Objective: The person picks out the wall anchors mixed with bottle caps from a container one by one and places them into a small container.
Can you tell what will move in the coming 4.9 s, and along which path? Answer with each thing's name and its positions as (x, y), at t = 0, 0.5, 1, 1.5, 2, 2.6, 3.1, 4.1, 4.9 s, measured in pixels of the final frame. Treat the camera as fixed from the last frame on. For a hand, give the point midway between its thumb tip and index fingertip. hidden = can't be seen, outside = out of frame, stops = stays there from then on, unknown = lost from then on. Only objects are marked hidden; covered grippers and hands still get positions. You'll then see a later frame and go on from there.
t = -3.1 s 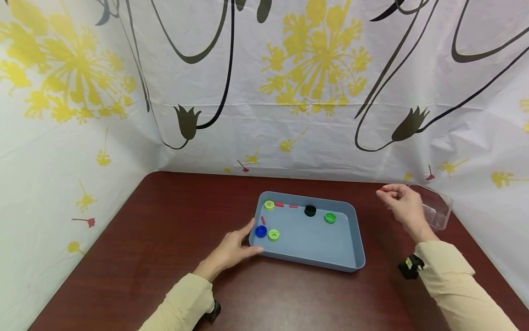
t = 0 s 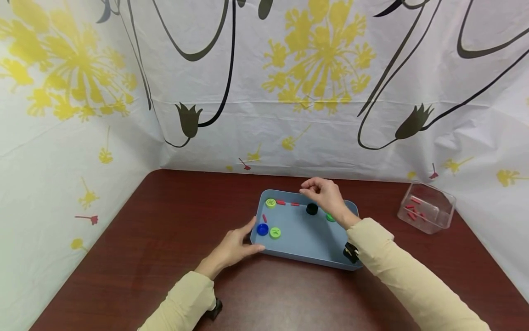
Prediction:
red wall anchor: (264, 218) (264, 218) (264, 218) (264, 218) (264, 218) (265, 219) (266, 217) (286, 206) (363, 190)
right hand: (306, 191) (290, 202) (279, 213) (271, 217) (269, 219) (270, 220) (271, 221) (290, 210) (366, 192)

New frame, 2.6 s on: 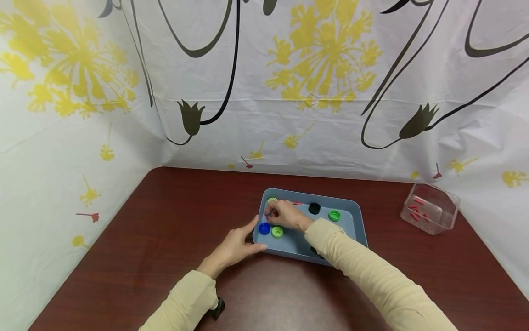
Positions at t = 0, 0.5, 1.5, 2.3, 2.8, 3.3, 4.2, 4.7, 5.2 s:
red wall anchor: (268, 218) (269, 216) (289, 205) (367, 190) (420, 203) (421, 209) (420, 211) hidden hidden
right hand: (272, 219) (273, 220) (292, 210) (369, 192) (426, 204) (429, 211) (427, 212) (425, 204) (360, 184)

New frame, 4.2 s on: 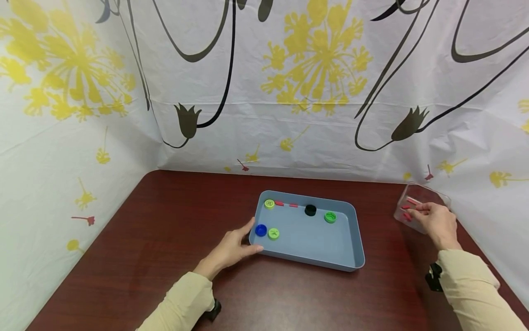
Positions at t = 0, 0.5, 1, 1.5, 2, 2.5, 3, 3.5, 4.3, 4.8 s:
right hand: (419, 212) (417, 204) (354, 185) (310, 196) (301, 208) (299, 214) (298, 211) (299, 208) (303, 208) (304, 207)

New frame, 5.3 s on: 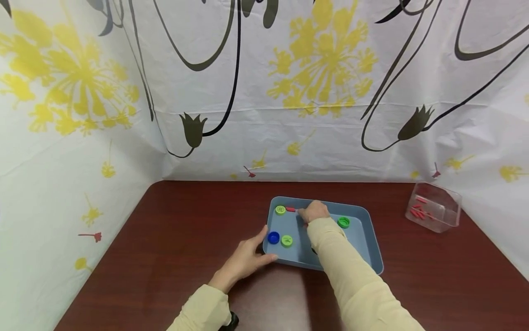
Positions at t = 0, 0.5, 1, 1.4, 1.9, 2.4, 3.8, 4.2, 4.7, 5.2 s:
red wall anchor: (300, 212) (297, 210) (308, 202) (330, 200) (352, 200) (386, 198) (432, 215) hidden hidden hidden
right hand: (307, 215) (303, 217) (318, 208) (335, 201) (358, 200) (390, 199) (441, 218) (441, 215) (388, 186) (314, 203)

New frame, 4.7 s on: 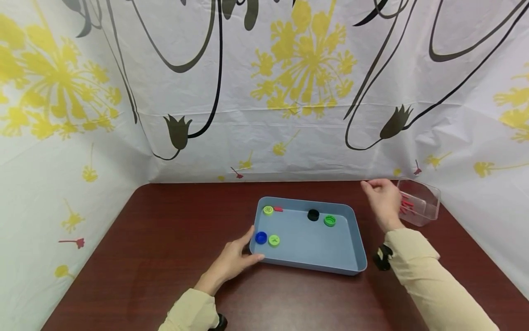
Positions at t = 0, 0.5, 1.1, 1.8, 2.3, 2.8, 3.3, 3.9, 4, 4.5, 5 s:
red wall anchor: (279, 210) (279, 210) (279, 210) hidden hidden hidden (277, 211) (277, 212) (276, 210) (289, 198) (308, 194)
right hand: (371, 184) (300, 202) (284, 214) (283, 212) (288, 209) (287, 210) (284, 215) (283, 216) (282, 215) (295, 201) (315, 196)

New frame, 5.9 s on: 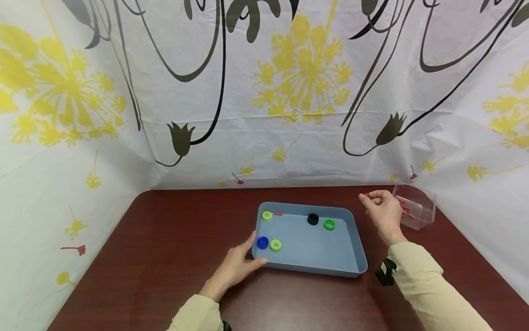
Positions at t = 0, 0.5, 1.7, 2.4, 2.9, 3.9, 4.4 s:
red wall anchor: (363, 196) (395, 196) (412, 210) hidden hidden hidden hidden
right hand: (370, 196) (403, 196) (421, 211) (420, 210) (379, 189) (292, 207) (283, 216)

